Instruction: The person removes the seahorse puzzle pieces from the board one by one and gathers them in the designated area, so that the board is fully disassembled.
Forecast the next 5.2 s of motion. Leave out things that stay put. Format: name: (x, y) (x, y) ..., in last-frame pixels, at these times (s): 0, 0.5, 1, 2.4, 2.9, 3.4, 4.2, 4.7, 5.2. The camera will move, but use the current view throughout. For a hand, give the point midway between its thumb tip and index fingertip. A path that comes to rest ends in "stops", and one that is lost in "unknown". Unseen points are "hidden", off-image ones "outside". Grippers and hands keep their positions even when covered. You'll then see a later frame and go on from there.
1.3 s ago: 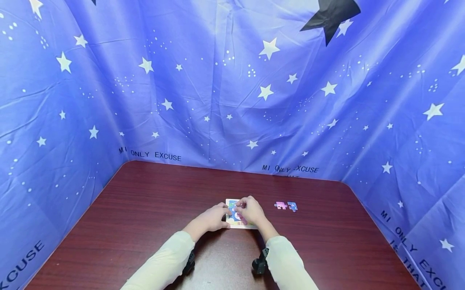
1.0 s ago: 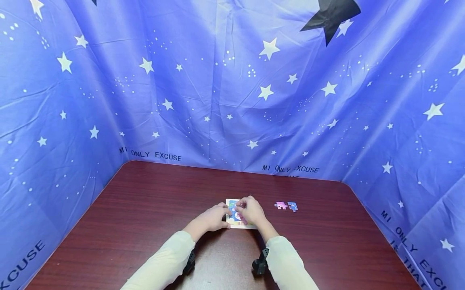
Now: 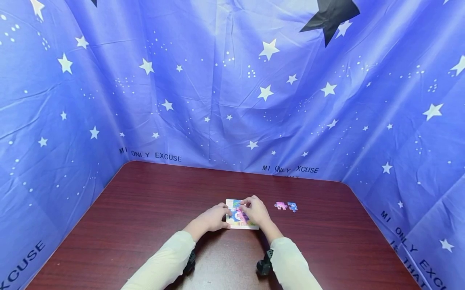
blue and green corner puzzle piece: (238, 204) (243, 203) (249, 203) (261, 205) stops
right hand: (244, 208) (249, 207) (255, 207) (269, 208) stops

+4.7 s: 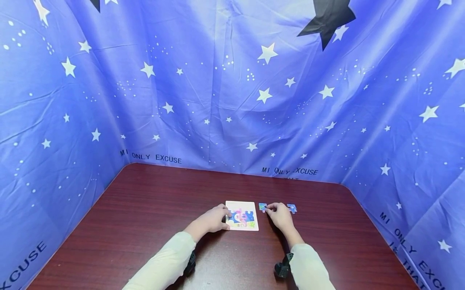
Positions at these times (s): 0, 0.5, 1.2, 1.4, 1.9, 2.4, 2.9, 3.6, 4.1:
right hand: (270, 211) (270, 211) (271, 211) (271, 210) (271, 211) (269, 212) (266, 212) (258, 215) (256, 216)

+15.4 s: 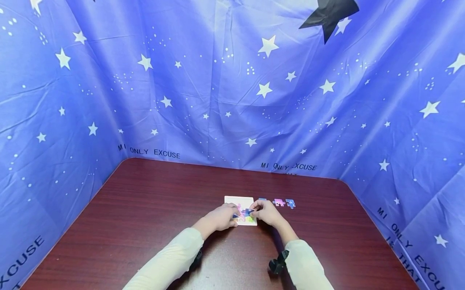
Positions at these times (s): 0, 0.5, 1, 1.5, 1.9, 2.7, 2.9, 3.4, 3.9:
blue puzzle piece with pink tab: (248, 212) (249, 209) (250, 208) (256, 207) (263, 208) (280, 211) (284, 211) (291, 213) (295, 213)
right hand: (255, 214) (254, 211) (255, 208) (261, 207) (268, 207) (286, 209) (289, 209) (297, 211) (300, 211)

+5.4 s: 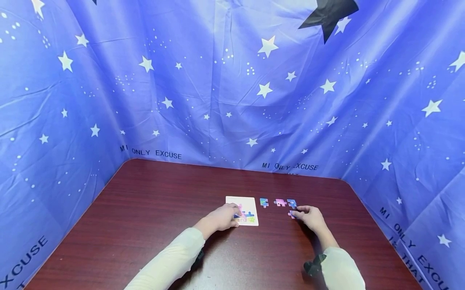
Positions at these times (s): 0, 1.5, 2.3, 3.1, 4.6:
left hand: (243, 222) (241, 222) (235, 217) stops
right hand: (299, 213) (300, 212) (287, 210) (262, 210) (247, 215)

